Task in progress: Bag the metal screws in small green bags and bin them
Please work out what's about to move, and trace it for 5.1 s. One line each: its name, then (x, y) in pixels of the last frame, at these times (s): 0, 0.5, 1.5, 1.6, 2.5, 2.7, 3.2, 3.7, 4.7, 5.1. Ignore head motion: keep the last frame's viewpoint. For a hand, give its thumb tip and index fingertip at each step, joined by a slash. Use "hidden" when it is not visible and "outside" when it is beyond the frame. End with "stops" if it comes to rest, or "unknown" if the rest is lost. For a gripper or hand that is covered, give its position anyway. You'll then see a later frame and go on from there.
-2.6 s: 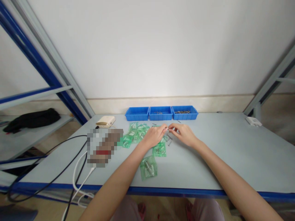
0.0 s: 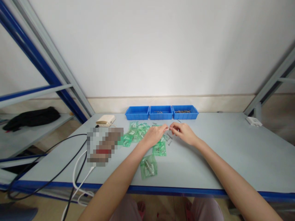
small metal screw: (169, 128) (169, 128) (165, 117) (161, 109) hidden hidden hidden hidden hidden hidden
small metal screw: hidden hidden hidden hidden hidden hidden hidden (169, 133) (168, 125) (168, 124)
left hand: (167, 130)/(166, 130) (167, 129)/(166, 129) (160, 123)/(159, 126) (160, 124)/(159, 126) (156, 126)/(156, 121) (155, 126)/(156, 124) (155, 123)/(157, 123) (154, 121)/(154, 123) (167, 127)/(168, 126) (166, 124)/(167, 125)
right hand: (171, 129)/(170, 131) (171, 128)/(172, 134) (166, 116)/(166, 120) (163, 110)/(163, 112) (166, 132)/(165, 130) (167, 131)/(165, 129) (167, 133)/(169, 130) (172, 132)/(171, 134) (169, 124)/(168, 126) (169, 124)/(169, 124)

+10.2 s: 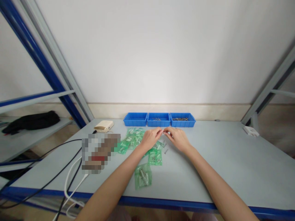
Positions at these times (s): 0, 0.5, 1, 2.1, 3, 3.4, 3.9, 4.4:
small metal screw: (163, 131) (164, 131) (164, 131) (164, 131) (163, 132) (163, 130) (163, 132) (160, 118)
left hand: (162, 131)/(161, 135) (163, 131)/(162, 135) (163, 132)/(162, 136) (163, 132)/(162, 135) (162, 131)/(160, 136) (162, 132)/(162, 134) (160, 128)/(157, 136) (154, 125)/(153, 132)
right hand: (165, 134)/(163, 133) (165, 133)/(164, 133) (165, 133)/(163, 132) (166, 132)/(163, 133) (164, 134)/(162, 134) (165, 132)/(164, 133) (165, 134)/(164, 134) (160, 118)/(161, 118)

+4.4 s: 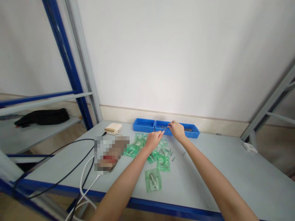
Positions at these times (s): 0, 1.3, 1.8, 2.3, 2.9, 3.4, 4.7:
left hand: (164, 132)/(162, 139) (169, 141)/(168, 138) (173, 146)/(170, 143) (172, 142)/(171, 145) (173, 141)/(172, 143) (173, 141)/(172, 142) (174, 141)/(171, 145)
right hand: (169, 127)/(169, 126) (174, 144)/(174, 145) (174, 141)/(176, 141) (175, 141)/(173, 142) (175, 141)/(173, 143) (175, 142)/(173, 143) (174, 144)/(173, 143)

